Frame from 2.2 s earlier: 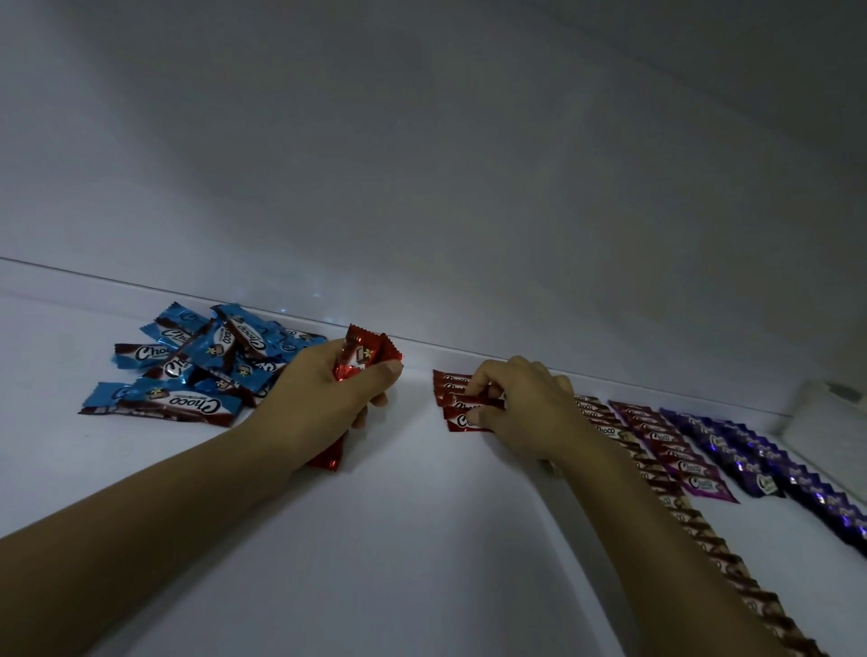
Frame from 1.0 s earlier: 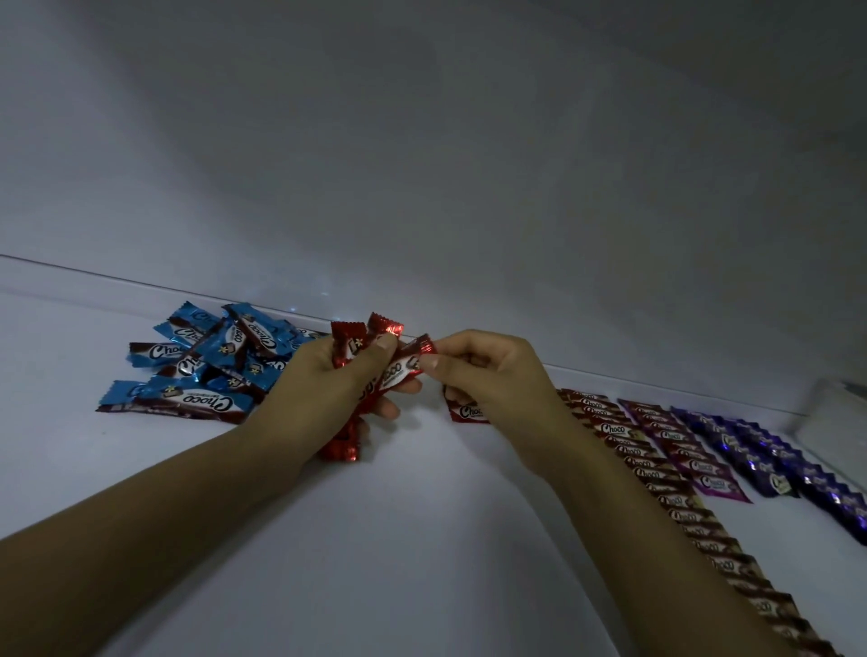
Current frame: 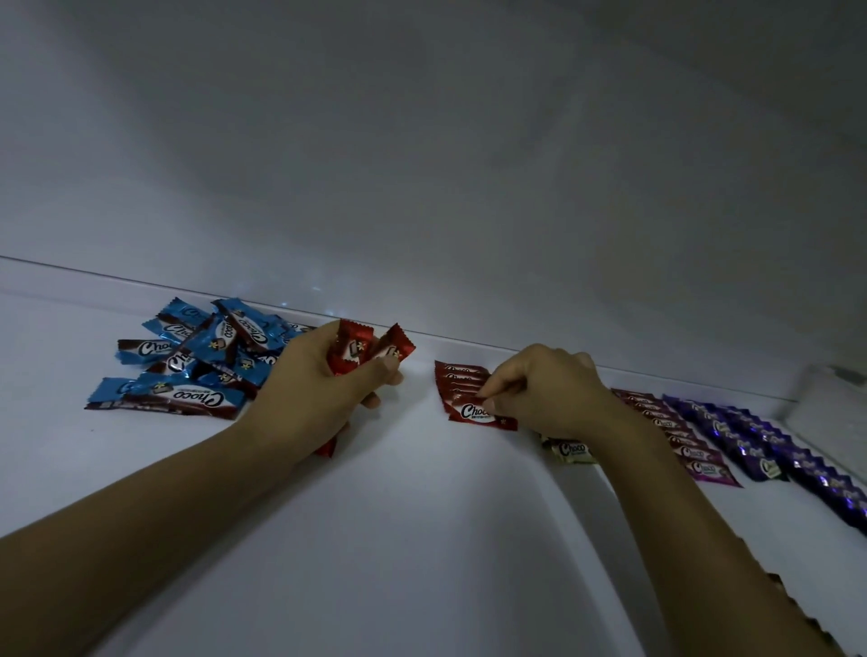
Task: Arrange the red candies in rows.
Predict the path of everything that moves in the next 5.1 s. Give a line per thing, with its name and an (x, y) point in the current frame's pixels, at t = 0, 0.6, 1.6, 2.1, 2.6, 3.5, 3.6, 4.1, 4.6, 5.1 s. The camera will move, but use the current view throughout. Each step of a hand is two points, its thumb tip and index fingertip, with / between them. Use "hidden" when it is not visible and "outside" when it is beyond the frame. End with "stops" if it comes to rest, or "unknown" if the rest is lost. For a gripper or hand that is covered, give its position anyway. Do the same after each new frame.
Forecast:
handful of red candies: (362, 358) (360, 360) (354, 402) (359, 402) (357, 455) (334, 443) (330, 448) (352, 438) hidden hidden
red Choco candy: hidden (403, 354) (486, 443) (474, 422) stops
red Choco candy: hidden hidden hidden hidden (417, 383) (491, 439) (488, 436) hidden hidden hidden
left hand: (394, 349)/(388, 346) (407, 356)/(406, 357) (404, 331)/(414, 368) (378, 313)/(413, 363) (444, 394)/(449, 385) (399, 345)/(419, 372) (398, 348)/(418, 374) (394, 319)/(422, 369) (480, 382)/(482, 380) (425, 388)/(435, 384)
right hand: (474, 401)/(471, 399) (409, 358)/(410, 359) (476, 433)/(476, 431) (467, 409)/(479, 408) (435, 366)/(432, 364) (476, 421)/(477, 418) (475, 412)/(472, 409) (348, 440)/(406, 399) (430, 398)/(447, 408) (452, 357)/(442, 386)

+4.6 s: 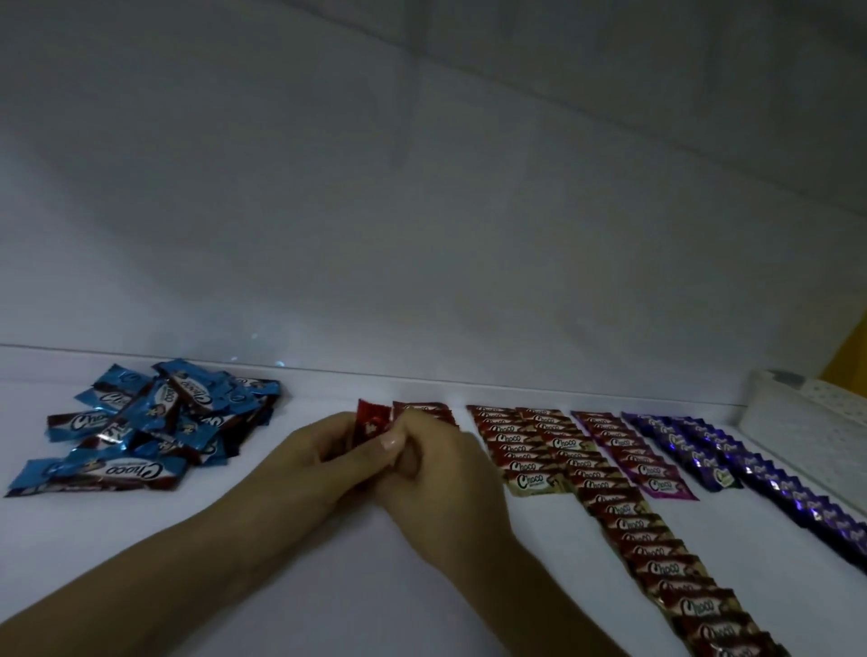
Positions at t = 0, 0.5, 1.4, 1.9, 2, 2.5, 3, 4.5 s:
red Choco candy: (371, 423) (375, 406) (368, 452) (445, 494) (444, 491) (437, 490) stops
red Choco candy: hidden hidden hidden hidden hidden (353, 473) (377, 457) (459, 500)
left hand: (410, 435)/(418, 430) (363, 442)/(373, 437) (363, 435)/(363, 440) (345, 400)/(368, 439) (327, 374)/(367, 419) (351, 464)/(370, 415) (362, 452)/(364, 426) (373, 468)/(371, 404)
right hand: (368, 453)/(384, 462) (387, 409)/(380, 439) (379, 442)/(374, 442) (435, 478)/(438, 484) (435, 479)/(438, 483) (367, 460)/(375, 453) (381, 456)/(384, 455) (488, 444)/(471, 444)

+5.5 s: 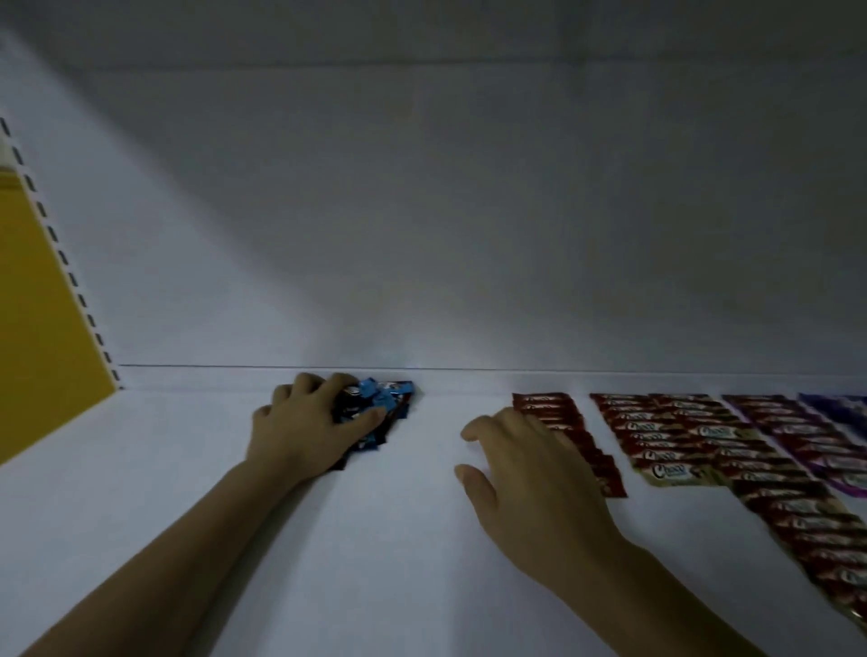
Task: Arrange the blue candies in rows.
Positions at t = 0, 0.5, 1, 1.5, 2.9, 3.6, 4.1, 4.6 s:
pile of blue candies: (345, 413) (343, 413) (334, 412) (308, 441) (245, 438) stops
handful of blue candies: hidden hidden hidden (316, 369) (311, 374) (335, 393) (338, 398) (338, 400)
blue Choco candy: hidden hidden hidden hidden (364, 371) (438, 426) (428, 438) (430, 432)
left hand: (378, 409)/(355, 380) (386, 424)/(379, 378) (369, 419)/(366, 376) (310, 371)/(319, 355) (338, 353)/(341, 355) (363, 389)/(353, 373) (368, 397)/(357, 380) (369, 400)/(363, 382)
right hand: (449, 449)/(450, 415) (419, 436)/(413, 426) (380, 396)/(366, 379) (365, 400)/(360, 371) (357, 366)/(369, 355) (422, 417)/(422, 403) (384, 434)/(422, 418) (426, 426)/(409, 415)

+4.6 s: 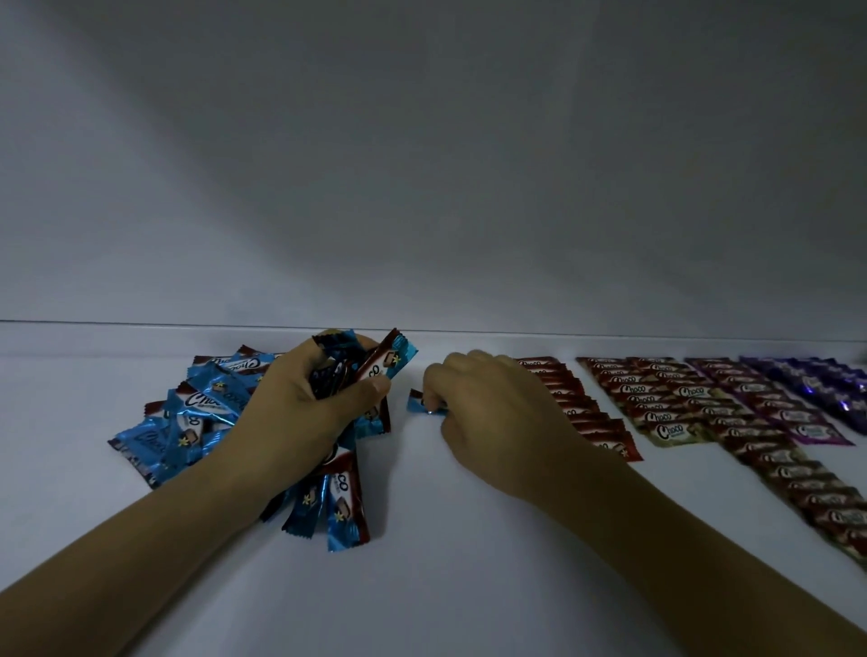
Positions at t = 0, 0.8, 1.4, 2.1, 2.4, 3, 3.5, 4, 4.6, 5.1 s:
handful of blue candies: (345, 368) (352, 376) (355, 385) (363, 387) (361, 380) (337, 360) (345, 360) (340, 381) (346, 386) (345, 386)
blue Choco candy: (438, 402) (437, 377) (437, 359) stops
blue Choco candy: (385, 360) (402, 370) (455, 404) (443, 371) (443, 367) (434, 367) stops
blue Choco candy: hidden hidden hidden hidden hidden (444, 352) (444, 376) (441, 376) stops
blue Choco candy: hidden hidden hidden hidden hidden hidden (355, 348) (379, 354) (447, 413) (446, 393)
left hand: (384, 368)/(379, 346) (407, 392)/(402, 371) (400, 394)/(391, 373) (406, 395)/(396, 377) (398, 384)/(397, 368) (377, 358)/(383, 345) (371, 354)/(385, 334) (385, 359)/(390, 377) (396, 375)/(406, 376) (396, 375)/(403, 380)
right hand: (439, 397)/(416, 385) (413, 349)/(410, 373) (454, 384)/(450, 379) (447, 351)/(437, 356) (447, 344)/(437, 336) (463, 351)/(444, 353) (450, 353)/(443, 345) (396, 362)/(386, 359) (438, 411)/(445, 413) (442, 389)/(442, 377)

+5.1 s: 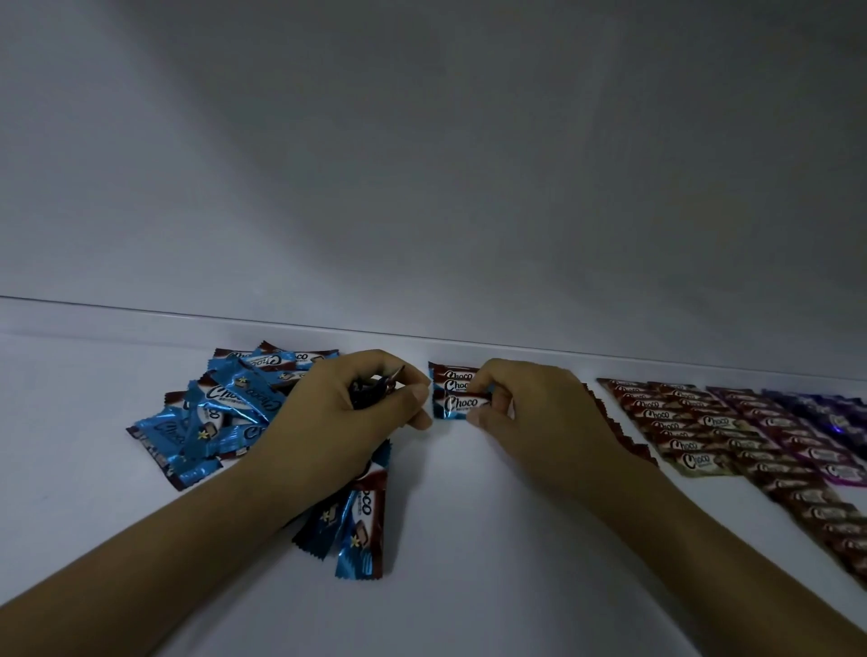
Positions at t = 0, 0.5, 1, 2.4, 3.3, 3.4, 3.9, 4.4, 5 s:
handful of blue candies: (371, 390) (359, 365) (310, 346) (323, 349) (288, 330) (295, 334) (318, 338) (335, 351) (353, 373)
blue Choco candy: (362, 528) (362, 528) (405, 418) (469, 407) stops
blue Choco candy: (322, 524) (322, 524) (322, 524) (322, 524) (400, 484) (408, 483) (470, 419) stops
left hand: (423, 382)/(430, 388) (402, 347)/(410, 355) (349, 318)/(354, 329) (363, 323)/(372, 335) (321, 297)/(332, 308) (331, 302)/(342, 309) (361, 312)/(366, 319) (377, 324)/(390, 330) (369, 314)/(396, 353)
right hand: (464, 400)/(464, 388) (439, 372)/(440, 415) (410, 418)/(409, 413) (472, 389)/(461, 376) (410, 489)/(413, 477) (414, 469)/(406, 447) (473, 415)/(469, 405) (316, 507)/(326, 482) (378, 425)/(381, 403)

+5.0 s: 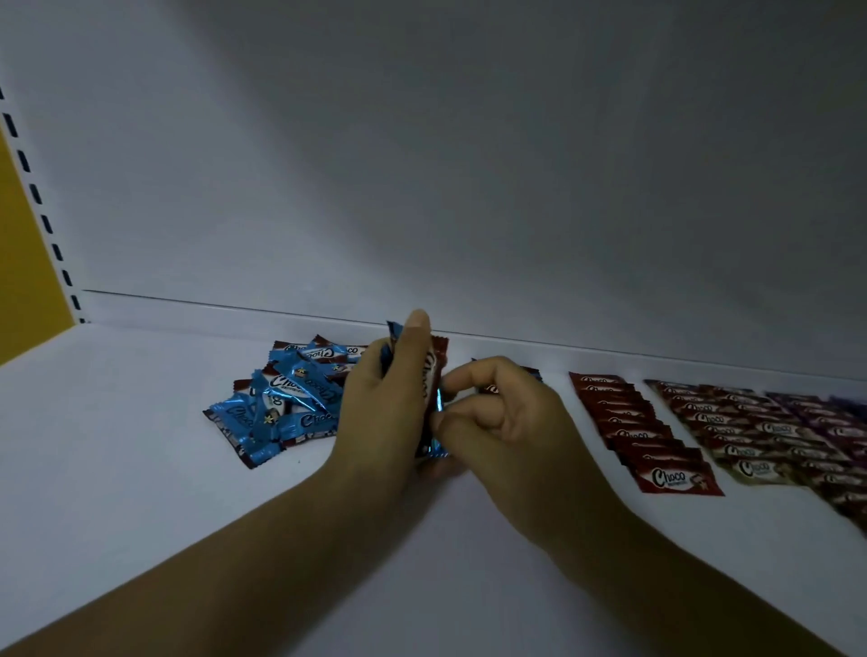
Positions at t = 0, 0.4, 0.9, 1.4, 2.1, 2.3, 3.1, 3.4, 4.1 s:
handful of blue candies: (406, 366) (375, 357) (404, 355) (424, 357) (470, 433) (473, 447) (464, 400) (446, 406) (448, 383)
blue Choco candy: (433, 400) (480, 382) (520, 398) (555, 397) (529, 427) (531, 433) (535, 426) stops
blue Choco candy: hidden hidden hidden hidden hidden hidden hidden (485, 395) (530, 350)
left hand: (423, 310)/(446, 347) (402, 322)/(416, 334) (430, 332)/(440, 344) (453, 344)/(457, 359) (506, 429)/(502, 422) (510, 444)/(508, 434) (508, 405)/(494, 397) (512, 432)/(473, 430) (493, 370)/(491, 402)
right hand: (430, 416)/(434, 394) (474, 390)/(476, 382) (522, 384)/(521, 394) (533, 394)/(542, 382) (506, 402)/(497, 396) (513, 408)/(502, 405) (527, 366)/(509, 360) (471, 406)/(483, 385) (513, 360)/(508, 363)

